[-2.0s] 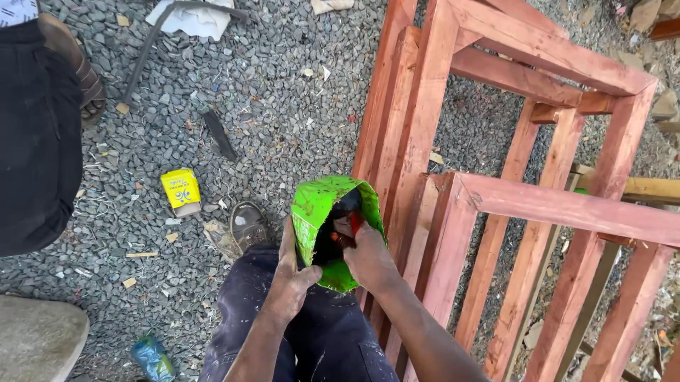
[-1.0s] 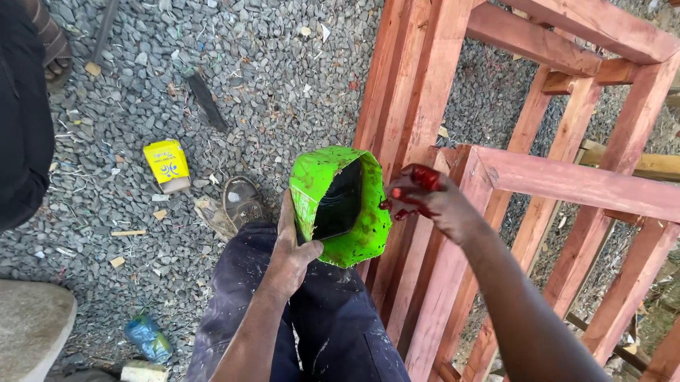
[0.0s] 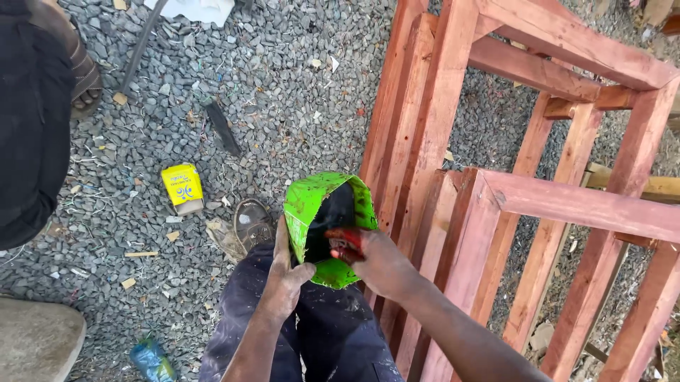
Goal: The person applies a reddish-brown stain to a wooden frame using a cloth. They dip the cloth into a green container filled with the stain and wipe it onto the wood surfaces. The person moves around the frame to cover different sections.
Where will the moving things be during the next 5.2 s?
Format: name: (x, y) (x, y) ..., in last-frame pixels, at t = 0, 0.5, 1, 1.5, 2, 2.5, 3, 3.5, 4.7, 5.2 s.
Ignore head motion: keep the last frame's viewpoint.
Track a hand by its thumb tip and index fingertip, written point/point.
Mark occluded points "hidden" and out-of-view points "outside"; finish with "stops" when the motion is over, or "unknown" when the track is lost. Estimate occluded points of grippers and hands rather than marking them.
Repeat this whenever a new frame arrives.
green cut-open plastic container: (329, 227) (326, 226) (319, 243) (311, 249) (318, 225) (314, 201) (333, 201) (336, 205) (340, 215) (344, 286)
stain-soaked cloth: (343, 245) (425, 190) (418, 239) (406, 257) (408, 119) (412, 134) (416, 150) hidden hidden hidden
left hand: (313, 269)/(285, 216) (308, 266)/(279, 216) (302, 284)/(275, 234) (300, 288)/(274, 239) (307, 260)/(283, 220) (307, 231)/(281, 197) (325, 234)/(294, 198) (327, 238)/(296, 197) (326, 252)/(300, 207) (328, 326)/(299, 269)
right hand: (339, 253)/(328, 241) (425, 191)/(414, 178) (422, 257)/(423, 260) (415, 273)/(416, 277) (416, 132)/(404, 122) (395, 165)/(395, 166) (409, 177)/(410, 179) (424, 193)/(426, 192) (401, 315)/(402, 320) (396, 259)/(404, 253)

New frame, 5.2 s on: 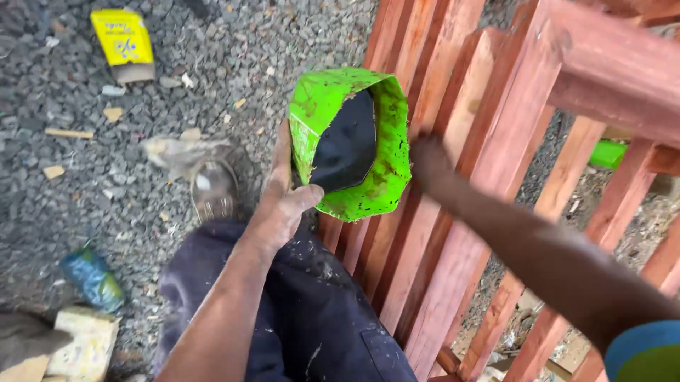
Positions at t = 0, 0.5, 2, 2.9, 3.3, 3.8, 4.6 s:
green cut-open plastic container: (350, 143) (325, 271) outside outside outside outside outside
left hand: (324, 194)/(287, 122) (295, 314)/(267, 240) outside outside outside outside outside
right hand: (406, 169)/(415, 164) (409, 204)/(409, 207) outside outside outside outside outside

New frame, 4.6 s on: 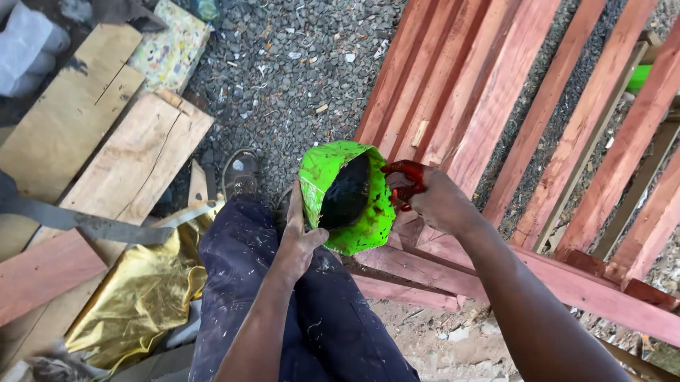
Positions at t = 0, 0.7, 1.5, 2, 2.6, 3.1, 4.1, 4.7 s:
green cut-open plastic container: (346, 196) (333, 194) (335, 198) (326, 197) (329, 200) (341, 195) (340, 176) (347, 126)
stain-soaked cloth: (402, 185) (351, 195) (442, 167) (436, 174) (443, 157) (447, 149) (445, 131) (437, 155)
left hand: (330, 229)/(298, 179) (327, 240)/(291, 184) (329, 237)/(289, 186) (319, 236)/(278, 187) (322, 233)/(285, 188) (324, 228)/(296, 186) (317, 202)/(298, 163) (325, 148)/(305, 113)
right hand: (394, 203)/(382, 172) (347, 229)/(333, 198) (441, 174)/(434, 165) (425, 208)/(427, 210) (433, 194)/(439, 192) (447, 181)/(445, 179) (439, 143)/(441, 145) (439, 174)/(437, 178)

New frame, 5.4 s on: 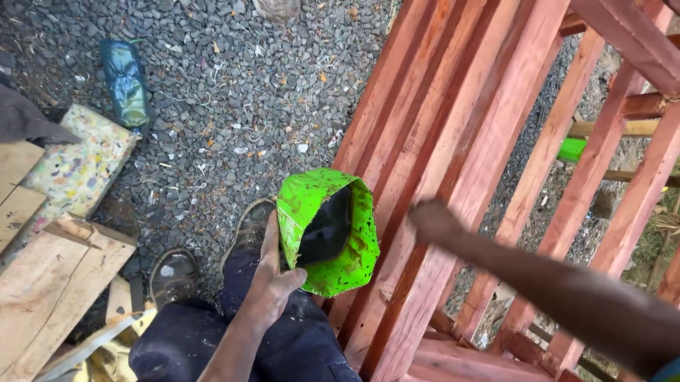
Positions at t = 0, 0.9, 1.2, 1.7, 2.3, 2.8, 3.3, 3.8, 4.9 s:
green cut-open plastic container: (327, 231) (361, 182) (378, 150) (385, 76) outside (380, 12) (403, 25) (423, 12) outside
stain-soaked cloth: (422, 206) (455, 126) (444, 162) (439, 152) (367, 52) (372, 40) (400, 30) (414, 23) outside
left hand: (304, 270)/(277, 213) (340, 211)/(311, 163) (353, 179)/(327, 127) (365, 97)/(334, 59) (365, 17)/outside (364, 24)/outside (381, 44)/(350, 8) (407, 25)/outside outside
right hand: (426, 228)/(424, 228) (457, 148)/(452, 147) (450, 180)/(444, 184) (448, 171)/(437, 172) (352, 75)/(343, 69) (363, 26)/(351, 22) (387, 40)/(376, 37) (401, 26)/(391, 24) outside

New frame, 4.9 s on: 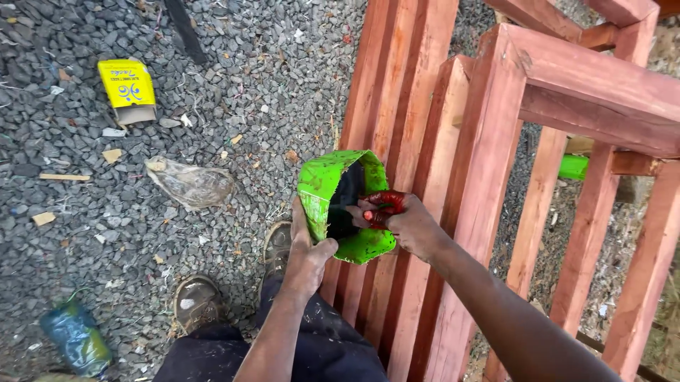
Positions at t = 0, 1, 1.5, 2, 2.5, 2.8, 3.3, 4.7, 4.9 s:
green cut-open plastic container: (345, 205) (357, 205) (369, 190) (365, 167) (356, 173) (361, 177) (356, 193) (326, 199) (325, 201)
stain-soaked cloth: (372, 211) (459, 124) (489, 39) (471, 70) (446, 188) (459, 114) (436, 240) (402, 185) (428, 140)
left hand: (344, 241)/(303, 193) (356, 239)/(313, 188) (359, 219)/(321, 172) (352, 206)/(313, 160) (346, 210)/(308, 162) (348, 215)/(312, 172) (344, 230)/(308, 184) (326, 232)/(282, 180) (317, 238)/(277, 190)
right hand: (361, 215)/(359, 200) (454, 166)/(459, 165) (482, 84)/(484, 88) (468, 121)/(472, 118) (447, 200)/(454, 201) (468, 135)/(467, 134) (432, 260)/(439, 254) (402, 191)/(399, 195) (423, 166)/(427, 176)

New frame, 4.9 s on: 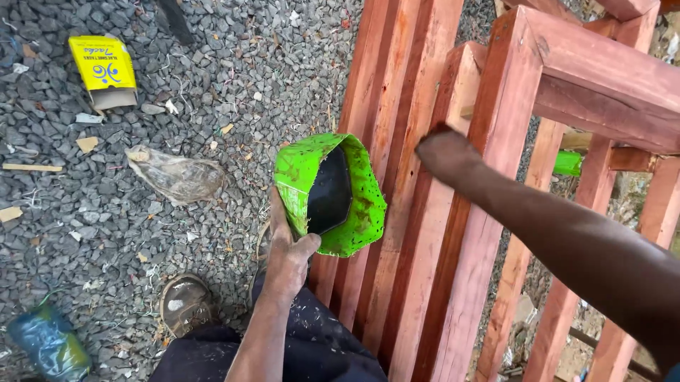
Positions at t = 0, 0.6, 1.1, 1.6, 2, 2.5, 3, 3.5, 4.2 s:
green cut-open plastic container: (329, 194) (327, 201) (325, 193) (313, 204) (302, 223) (293, 197) (318, 57) outside outside
stain-soaked cloth: (437, 132) (428, 118) (436, 103) (408, 177) (375, 246) (378, 184) (382, 85) outside outside
left hand: (321, 235)/(275, 181) (321, 238)/(278, 182) (316, 233)/(273, 180) (299, 249)/(258, 196) (287, 274)/(249, 210) (262, 236)/(234, 174) (294, 63)/(260, 49) outside outside
right hand: (430, 159)/(435, 169) (420, 145)/(422, 149) (432, 141)/(436, 143) (400, 184)/(403, 192) (373, 259)/(374, 259) (371, 194)/(371, 182) (364, 111)/(363, 110) (389, 15)/outside outside

